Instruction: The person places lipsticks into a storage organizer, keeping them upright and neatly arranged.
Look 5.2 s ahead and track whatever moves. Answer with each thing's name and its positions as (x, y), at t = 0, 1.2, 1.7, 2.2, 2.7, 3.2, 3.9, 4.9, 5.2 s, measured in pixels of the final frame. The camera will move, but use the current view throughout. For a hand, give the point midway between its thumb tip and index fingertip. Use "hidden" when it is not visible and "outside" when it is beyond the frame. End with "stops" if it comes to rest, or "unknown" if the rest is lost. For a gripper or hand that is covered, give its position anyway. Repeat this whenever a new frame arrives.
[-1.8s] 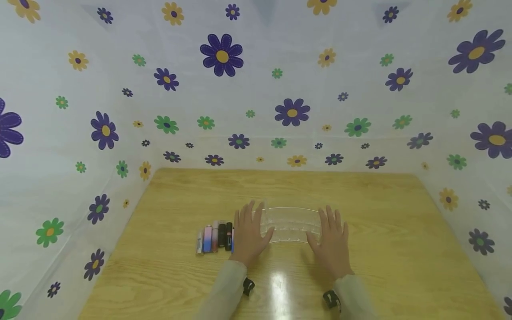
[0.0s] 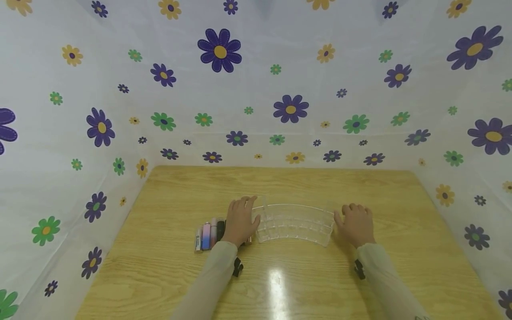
left hand: (250, 202) (242, 209) (242, 211) (230, 215) (210, 221) (196, 222) (194, 226) stops

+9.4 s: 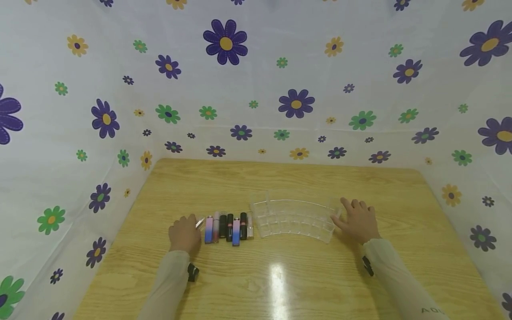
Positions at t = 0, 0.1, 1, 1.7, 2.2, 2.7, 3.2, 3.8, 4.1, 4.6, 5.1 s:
slim silver lipstick: (198, 225) (198, 225) (196, 223) (195, 212) (202, 209) (213, 207) (225, 206) (239, 208) (246, 209) (257, 208) (264, 207)
left hand: (192, 223) (191, 224) (189, 222) (191, 209) (198, 205) (207, 203) (219, 203) (233, 205) (238, 205) (249, 206) (257, 204)

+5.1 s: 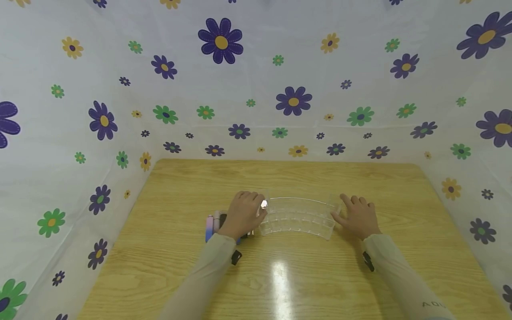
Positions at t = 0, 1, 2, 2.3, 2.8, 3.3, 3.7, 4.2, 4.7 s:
left hand: (256, 202) (254, 208) (253, 202) (251, 206) (244, 209) (239, 211) (238, 211) (229, 211) (212, 215)

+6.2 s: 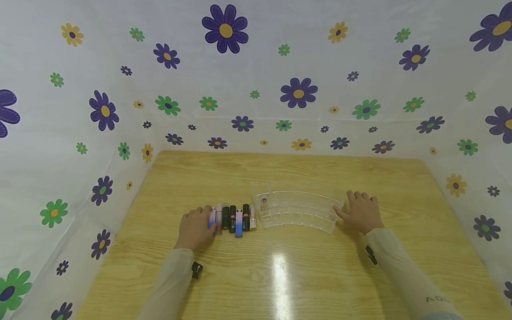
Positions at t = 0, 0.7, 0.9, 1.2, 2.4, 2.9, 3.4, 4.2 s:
pink and blue gradient lipstick: (212, 220) (211, 220) (210, 220) (209, 220) (207, 217) (207, 215) (206, 212) (207, 210)

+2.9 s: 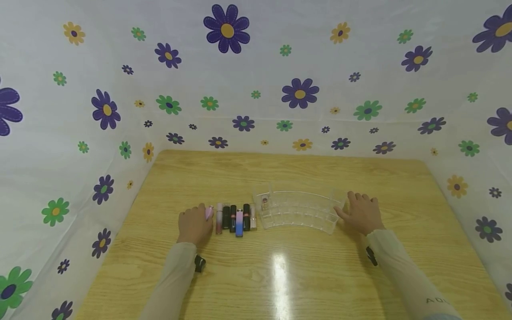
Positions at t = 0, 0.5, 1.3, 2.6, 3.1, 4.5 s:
pink and blue gradient lipstick: (207, 215) (206, 212) (207, 210) (264, 215) (277, 209) (276, 198)
left hand: (203, 209) (203, 205) (204, 207) (256, 210) (268, 205) (268, 194)

